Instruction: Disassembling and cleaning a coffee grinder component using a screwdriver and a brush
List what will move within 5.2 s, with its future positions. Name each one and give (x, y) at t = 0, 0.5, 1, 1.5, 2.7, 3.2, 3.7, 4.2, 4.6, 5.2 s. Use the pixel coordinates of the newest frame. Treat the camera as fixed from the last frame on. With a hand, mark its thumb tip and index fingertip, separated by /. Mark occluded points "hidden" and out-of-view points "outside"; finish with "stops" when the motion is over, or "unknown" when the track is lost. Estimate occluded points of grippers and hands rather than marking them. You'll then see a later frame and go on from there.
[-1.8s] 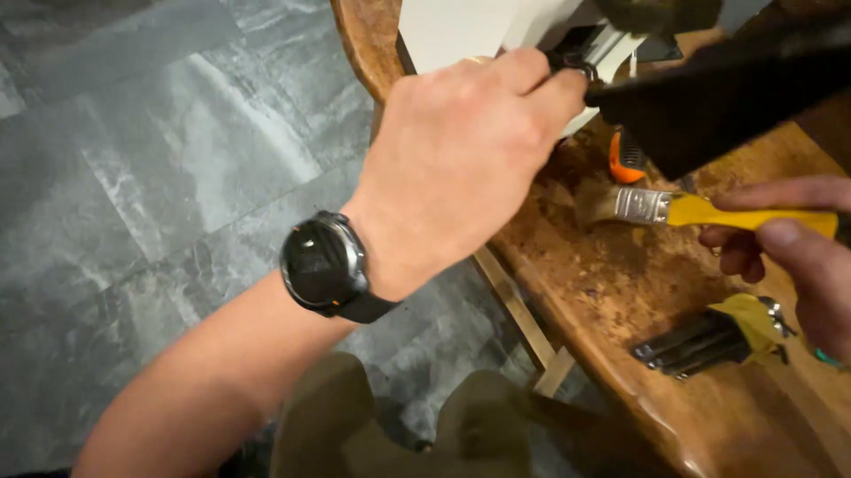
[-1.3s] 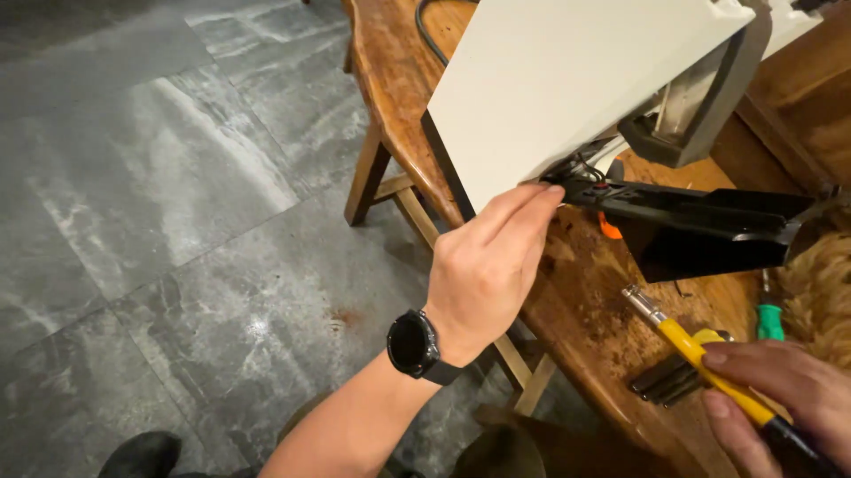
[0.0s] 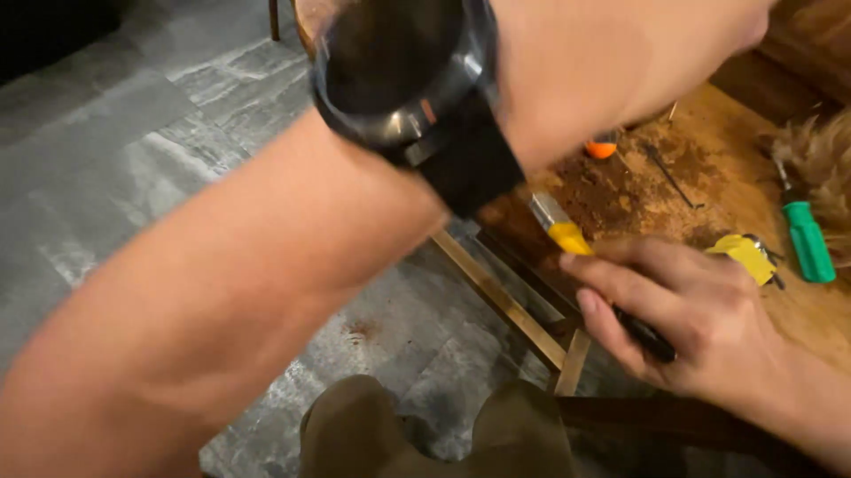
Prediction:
yellow-handled brush: (574, 244) (561, 178) (555, 162) (666, 121) (738, 200) stops
white coffee grinder body: (508, 58) (499, 58) (493, 58) (474, 61) outside outside outside outside outside outside
black grinder front panel with chute: (646, 135) (646, 135) (646, 135) (646, 135) (653, 8) outside outside outside outside outside
right hand: (585, 294)/(566, 266) (577, 239)/(564, 191) (573, 204)/(551, 170) (673, 153)/(652, 138) (583, 105)/(651, 66) (631, 142)/(705, 102) (638, 139)/(724, 108) (641, 149)/(738, 111) (636, 173)/(722, 113) (680, 147)/(761, 106)

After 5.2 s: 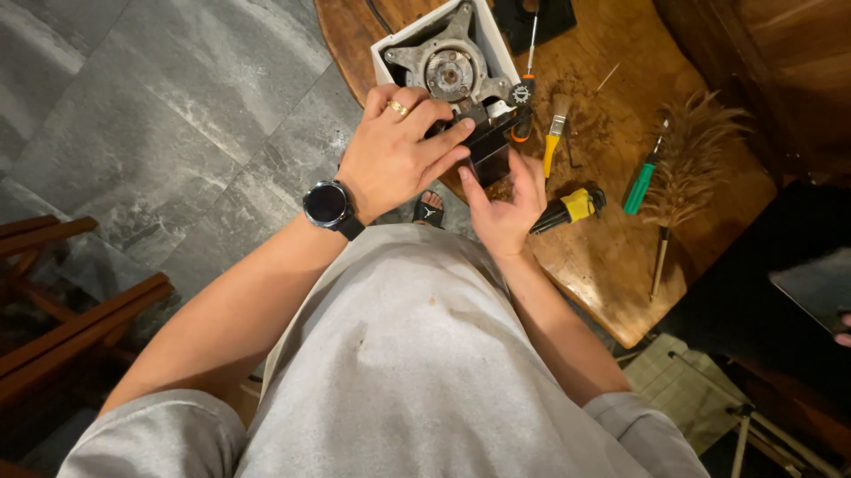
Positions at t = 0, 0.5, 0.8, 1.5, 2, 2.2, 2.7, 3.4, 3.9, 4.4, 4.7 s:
white coffee grinder body: (448, 73) (448, 73) (450, 75) (460, 79) (459, 79) (458, 80) (467, 75) (487, 74) (517, 76) (520, 63) (524, 62)
black grinder front panel with chute: (488, 146) (488, 147) (488, 150) (503, 151) (498, 141) (496, 141) (497, 137) (517, 123) (520, 126) (529, 114) (533, 114)
left hand: (469, 148)/(469, 122) (472, 165)/(468, 123) (463, 165)/(470, 125) (455, 146)/(482, 127) (447, 148)/(481, 128) (442, 150)/(478, 128) (459, 62)/(437, 4) (463, 52)/(458, 11) (545, 84)/(543, 13) (551, 92)/(545, 21) (558, 90)/(554, 17)
right hand: (467, 168)/(505, 148) (468, 169)/(504, 152) (463, 169)/(502, 151) (485, 179)/(523, 167) (485, 172)/(520, 160) (479, 168)/(521, 145) (477, 163)/(521, 139) (494, 150)/(536, 122) (496, 151)/(542, 120) (496, 148)/(542, 115) (505, 150)/(545, 117)

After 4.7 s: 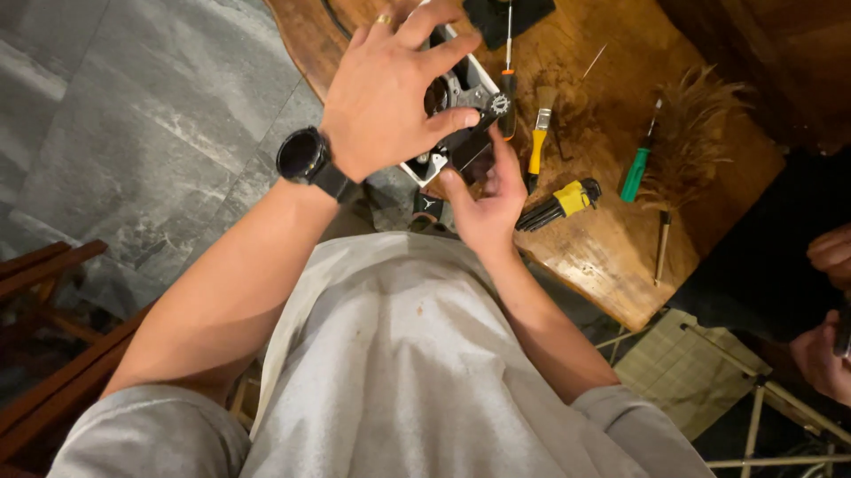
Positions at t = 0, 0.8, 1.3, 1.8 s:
left hand: (486, 121)/(474, 42) (477, 120)/(474, 46) (463, 128)/(478, 59) (485, 139)/(475, 61)
right hand: (455, 172)/(493, 134) (492, 159)/(474, 168) (484, 179)/(503, 160) (450, 181)/(509, 114)

